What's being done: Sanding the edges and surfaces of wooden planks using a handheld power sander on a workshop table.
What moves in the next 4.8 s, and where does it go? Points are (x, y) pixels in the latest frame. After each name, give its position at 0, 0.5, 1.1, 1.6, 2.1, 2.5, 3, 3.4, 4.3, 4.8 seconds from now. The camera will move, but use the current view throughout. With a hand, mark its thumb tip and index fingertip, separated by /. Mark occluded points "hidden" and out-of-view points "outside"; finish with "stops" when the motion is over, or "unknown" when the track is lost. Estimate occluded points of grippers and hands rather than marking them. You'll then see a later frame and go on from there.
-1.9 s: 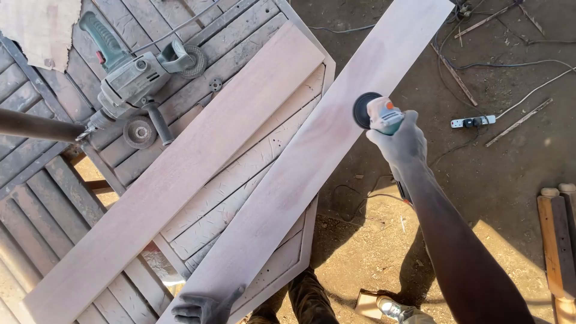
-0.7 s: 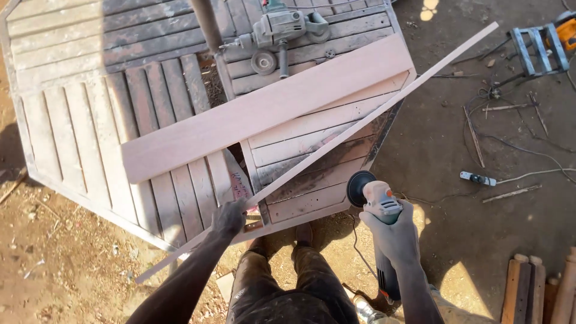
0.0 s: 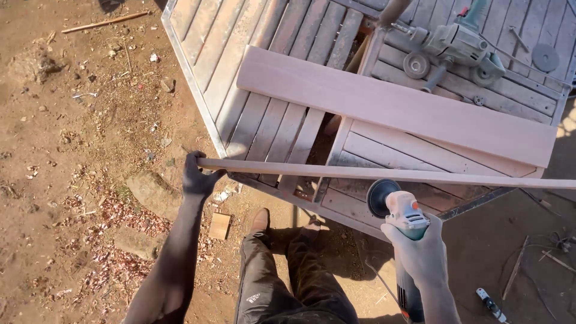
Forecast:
handheld disc sander: (408, 226) (292, 187) (260, 159) (237, 158) (244, 162) (235, 164) (258, 168) (281, 171) (342, 173) (386, 175)
long pale wooden plank: (396, 176) (349, 176) (344, 168) (335, 168) (337, 171) (334, 170) (336, 168) (344, 167) (370, 165) (374, 159)
left hand: (226, 171)/(201, 158) (238, 168)/(219, 164) (256, 158)/(234, 147) (260, 157)/(239, 146) (258, 156)/(239, 146) (255, 154)/(240, 147) (255, 159)/(234, 148) stops
right hand: (386, 228)/(414, 219) (273, 194)/(296, 182) (239, 173)/(270, 143) (219, 172)/(247, 140) (226, 176)/(252, 145) (219, 178)/(244, 146) (240, 181)/(269, 151) (260, 180)/(293, 154) (320, 180)/(356, 161) (367, 178)/(398, 167)

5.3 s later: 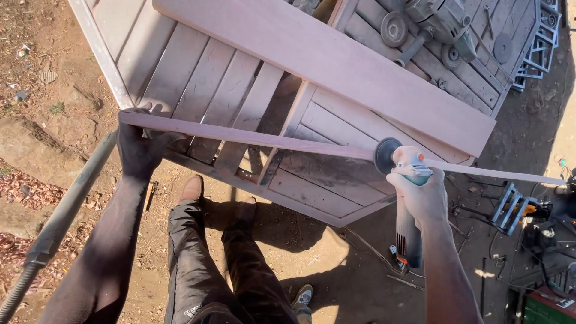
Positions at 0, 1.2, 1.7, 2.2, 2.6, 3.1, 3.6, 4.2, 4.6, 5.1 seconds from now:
handheld disc sander: (412, 176) (306, 168) (362, 175) (431, 181) (458, 188) (318, 175) (352, 174) (426, 172) (318, 167) (404, 175)
long pale wooden plank: (358, 153) (376, 157) (382, 161) (379, 158) (372, 160) (368, 158) (370, 156) (372, 151) (377, 151) (396, 157)
left hand: (177, 134)/(143, 116) (226, 140)/(220, 136) (225, 142)/(218, 139) (230, 139)/(220, 140) (235, 142)/(210, 140) (222, 141)/(217, 139) (221, 141)/(217, 139) (226, 138)/(216, 140) (226, 137)/(216, 139) (231, 140)/(216, 141)
right hand: (394, 176)/(414, 180) (288, 178)/(322, 159) (345, 181)/(375, 171) (413, 188)/(441, 185) (443, 188)/(467, 191) (303, 185)/(334, 167) (339, 182)/(369, 170) (407, 179)/(437, 177) (306, 179)/(334, 165) (388, 182)/(416, 179)

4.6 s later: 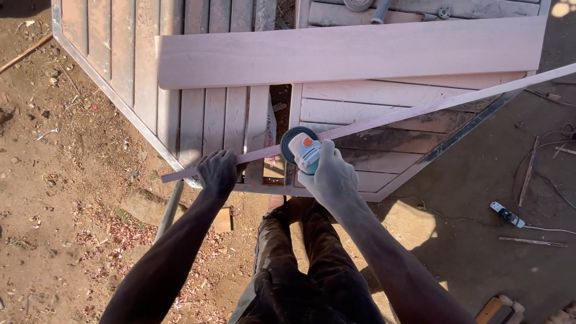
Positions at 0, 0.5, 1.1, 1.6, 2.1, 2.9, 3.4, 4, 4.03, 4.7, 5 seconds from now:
handheld disc sander: (310, 159) (404, 136) (534, 103) (387, 130) (328, 153) outside (564, 132) (363, 156) (354, 156) (401, 152) (362, 153)
long pale wooden plank: (378, 121) (404, 117) (408, 119) (409, 118) (402, 115) (398, 118) (407, 116) (327, 144) (326, 145) (334, 142) (337, 140)
left hand: (241, 160)/(234, 164) (244, 161)/(234, 166) (251, 166)/(229, 172) (249, 171)/(232, 166) (248, 170)/(229, 166) (249, 170)/(231, 170) (353, 135)/(344, 137) (267, 158)/(261, 150) stops
right hand: (303, 173)/(323, 153) (389, 148)/(421, 134) (512, 108)/(552, 105) (375, 143)/(400, 129) (321, 164)/(341, 146) (564, 98)/outside (539, 136)/outside (347, 168)/(378, 152) (341, 169)/(370, 152) (387, 160)/(419, 149) (350, 165)/(379, 151)

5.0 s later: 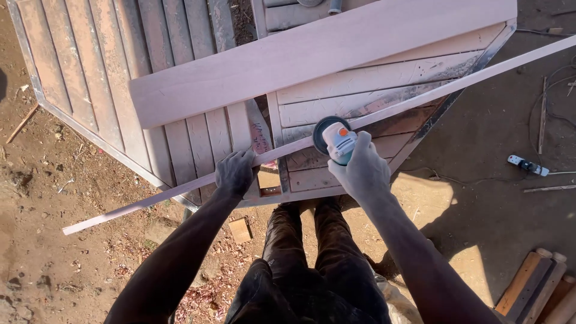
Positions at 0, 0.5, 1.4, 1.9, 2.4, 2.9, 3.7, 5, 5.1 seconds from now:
handheld disc sander: (343, 148) (422, 122) (393, 128) (481, 93) (408, 119) (512, 76) (415, 112) (549, 58) (564, 53)
long pale wooden plank: (322, 137) (338, 130) (343, 127) (353, 123) (348, 123) (354, 120) (347, 123) (366, 116) (374, 109)
left hand: (257, 166)/(251, 163) (255, 168)/(251, 163) (315, 149)/(303, 141) (313, 147)/(301, 144) (312, 149)/(301, 144) (313, 148)/(302, 144) (311, 149)/(302, 143) (310, 146)/(297, 147) (320, 142)/(308, 137)
right hand: (334, 162)/(359, 143) (403, 136)/(438, 119) (384, 142)/(408, 125) (465, 106)/(500, 91) (403, 135)/(423, 114) (492, 89)/(527, 76) (405, 129)/(430, 106) (521, 74)/(561, 62) (532, 69)/(573, 60)

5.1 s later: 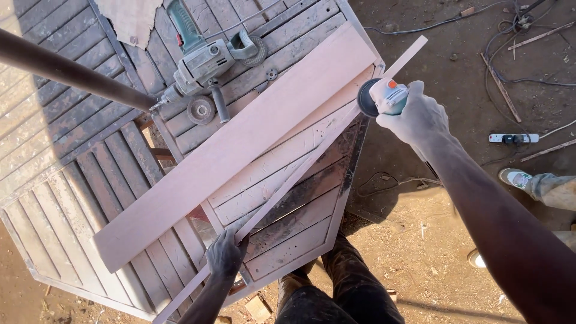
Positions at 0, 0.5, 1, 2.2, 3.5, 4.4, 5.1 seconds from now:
handheld disc sander: (393, 101) (338, 160) (410, 75) (428, 59) (463, 31) (371, 223) (193, 322)
long pale wooden plank: (290, 182) (295, 179) (299, 177) (302, 174) (304, 174) (272, 208) (216, 262)
left hand: (249, 235)/(239, 233) (274, 200)/(274, 208) (288, 197)/(276, 203) (287, 199)/(272, 208) (287, 198)/(275, 208) outside outside
right hand: (375, 123)/(406, 101) (333, 178)/(349, 150) (393, 97)/(427, 76) (410, 84)/(444, 57) (441, 51)/(483, 28) (344, 228)/(377, 211) outside/(202, 304)

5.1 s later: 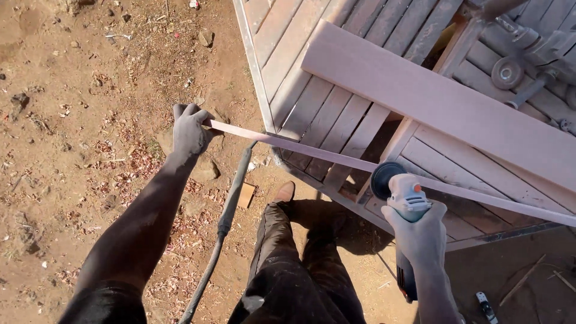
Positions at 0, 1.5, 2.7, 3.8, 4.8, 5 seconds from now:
handheld disc sander: (409, 208) (458, 217) (402, 191) (543, 309) (417, 225) (496, 241)
long pale wooden plank: (419, 182) (414, 181) (432, 183) (461, 198) (484, 216) (483, 214)
left hand: (223, 132)/(214, 120) (222, 131)/(215, 122) (238, 131)/(227, 124) (267, 169)/(256, 157) (293, 178)/(282, 174) (287, 178)/(277, 173)
right hand: (382, 210)/(425, 206) (436, 211)/(475, 222) (383, 195)/(415, 194) (530, 293)/(548, 313) (400, 233)/(432, 233) (480, 244)/(507, 252)

